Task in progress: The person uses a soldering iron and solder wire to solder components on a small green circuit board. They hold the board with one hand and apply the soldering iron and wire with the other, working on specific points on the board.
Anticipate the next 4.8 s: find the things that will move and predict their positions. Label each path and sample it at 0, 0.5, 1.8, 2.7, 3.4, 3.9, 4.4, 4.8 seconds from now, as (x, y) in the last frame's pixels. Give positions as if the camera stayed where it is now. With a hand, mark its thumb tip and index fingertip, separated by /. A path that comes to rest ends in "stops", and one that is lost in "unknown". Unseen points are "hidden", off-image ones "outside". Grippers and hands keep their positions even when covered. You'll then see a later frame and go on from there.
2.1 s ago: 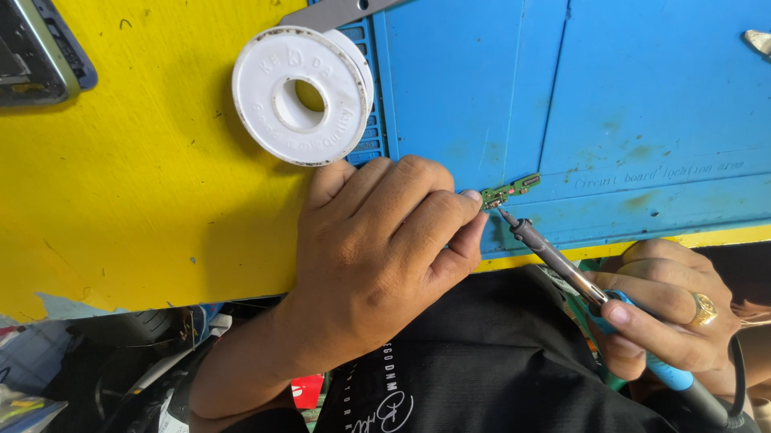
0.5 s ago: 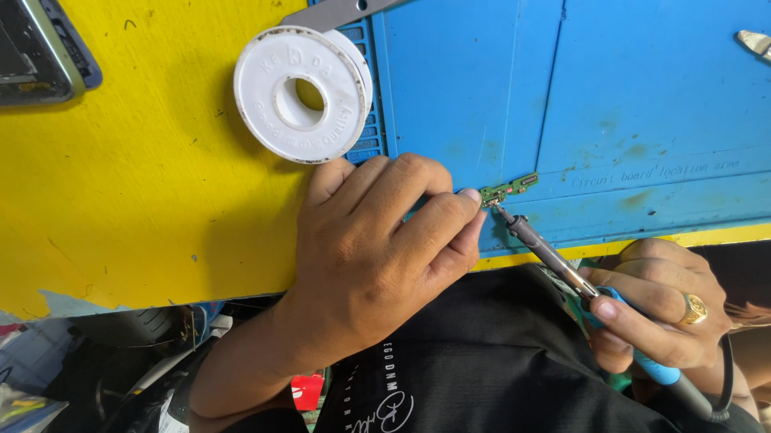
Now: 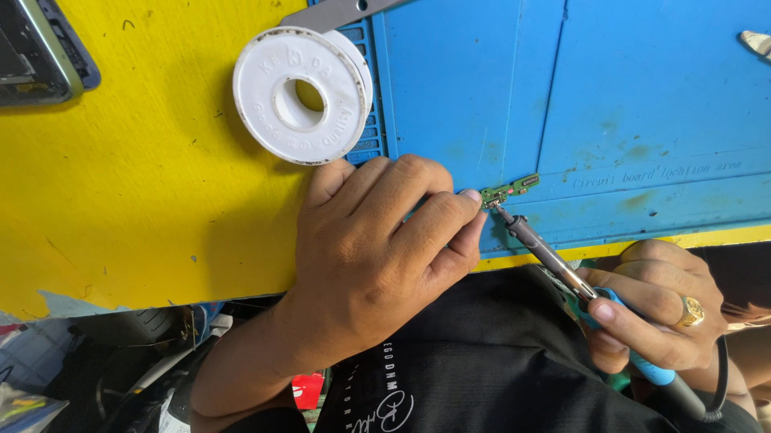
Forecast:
small green circuit board: (498, 194) (498, 194) (496, 194) (496, 195) (503, 200) (512, 228) (539, 301) (551, 313)
blue-handled soldering iron: (601, 307) (602, 308) (601, 308) (609, 312) (645, 317) outside (752, 297) outside
left hand: (478, 193)/(452, 216) (480, 195)/(455, 215) (478, 195)/(453, 215) (477, 195)/(451, 215) (474, 195)/(470, 210) (480, 216)/(481, 241) (517, 355)/(522, 343) (535, 341)/(540, 334)
right hand: (610, 331)/(597, 302) (607, 330)/(594, 303) (609, 330)/(596, 303) (624, 337)/(605, 306) (677, 343)/(660, 314) (713, 410)/(602, 307) (559, 304)/(620, 324) (634, 344)/(654, 347)

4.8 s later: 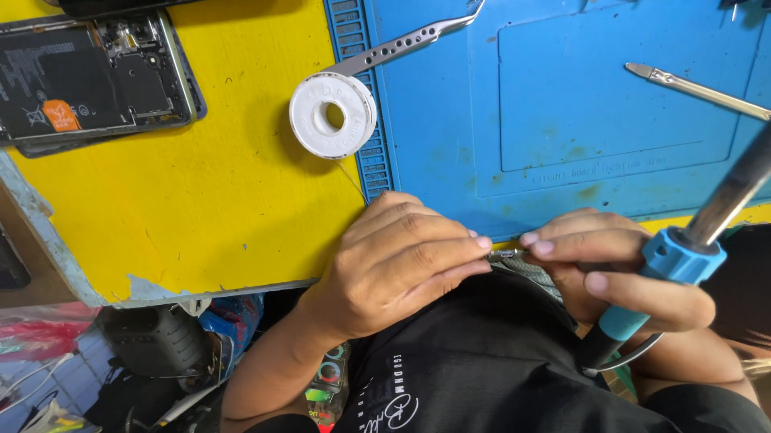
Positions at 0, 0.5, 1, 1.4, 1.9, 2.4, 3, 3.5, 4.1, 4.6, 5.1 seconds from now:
small green circuit board: (506, 253) (506, 255) (506, 250) (504, 252) (505, 259) (502, 262) (505, 265) (508, 272) (507, 275) (505, 262) (467, 187)
blue-handled soldering iron: (683, 256) (680, 253) (676, 234) (674, 233) (679, 244) (683, 246) (690, 251) (699, 264) (700, 264) (697, 252) (719, 234)
left hand: (489, 264)/(485, 247) (467, 257)/(488, 253) (487, 266)/(483, 241) (487, 270)/(482, 247) (487, 278)/(483, 252) (489, 283)/(482, 256) (491, 288)/(487, 260) (494, 292)/(485, 264) (492, 290)/(482, 263) (496, 277)/(488, 251) (438, 201)/(440, 193)
right hand: (581, 286)/(590, 280) (541, 270)/(587, 270) (534, 257)/(589, 247) (535, 260)/(589, 250) (539, 266)/(595, 261) (542, 271)/(595, 262) (547, 275)/(600, 270) (554, 284)/(609, 281) (552, 297)/(601, 281) (549, 275)/(608, 269) outside/(756, 223)

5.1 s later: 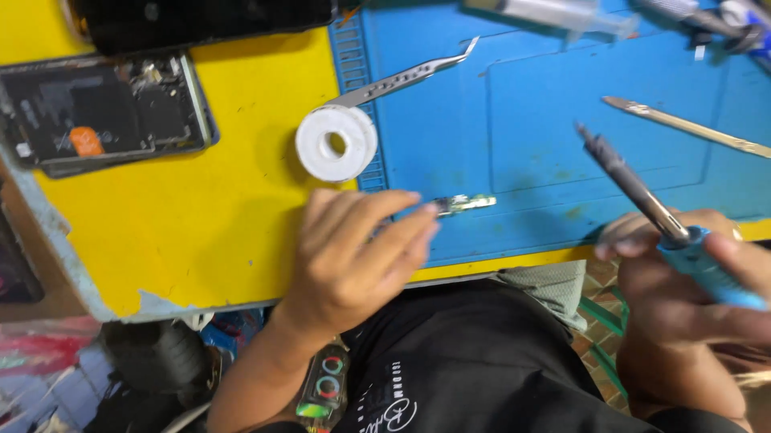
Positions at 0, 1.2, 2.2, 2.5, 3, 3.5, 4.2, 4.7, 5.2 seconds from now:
blue-handled soldering iron: (689, 249) (474, 305) (523, 317) (534, 313) (579, 307) (638, 289) (628, 281) (636, 286) (631, 288)
green-handled craft knife: hidden hidden hidden (748, 282) outside outside outside outside outside
left hand: (431, 219)/(432, 212) (480, 330)/(502, 321) (524, 333)/(535, 332) (537, 326)/(540, 331) (586, 324)/(581, 322) (642, 302)/(637, 308) (629, 293)/(628, 303) (633, 294)/(633, 312) (628, 296)/(634, 312)
right hand: outside/(720, 239) (685, 303)/(666, 311) unknown

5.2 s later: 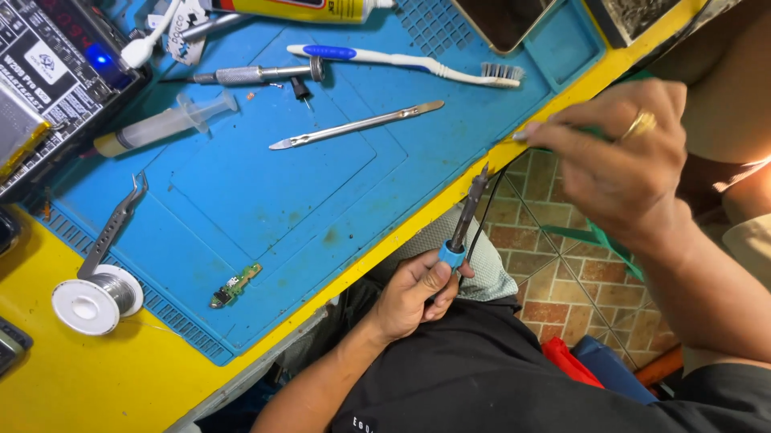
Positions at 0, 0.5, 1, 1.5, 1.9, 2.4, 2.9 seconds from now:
green-handled craft knife: (557, 131) (544, 146) (561, 142) (544, 162) (546, 163) (554, 140) (562, 137)
left hand: (447, 266)/(470, 273) (441, 256)/(470, 264) (449, 265)/(456, 245) (441, 260)/(466, 259) (448, 267)/(459, 254) (444, 265)/(468, 254) (453, 272)/(452, 253)
right hand: (554, 118)/(527, 142) (552, 130)/(526, 148) (559, 130)/(522, 146) (562, 133)/(522, 156) (564, 131)/(528, 157) (556, 120)/(520, 152) (553, 116)/(523, 140)

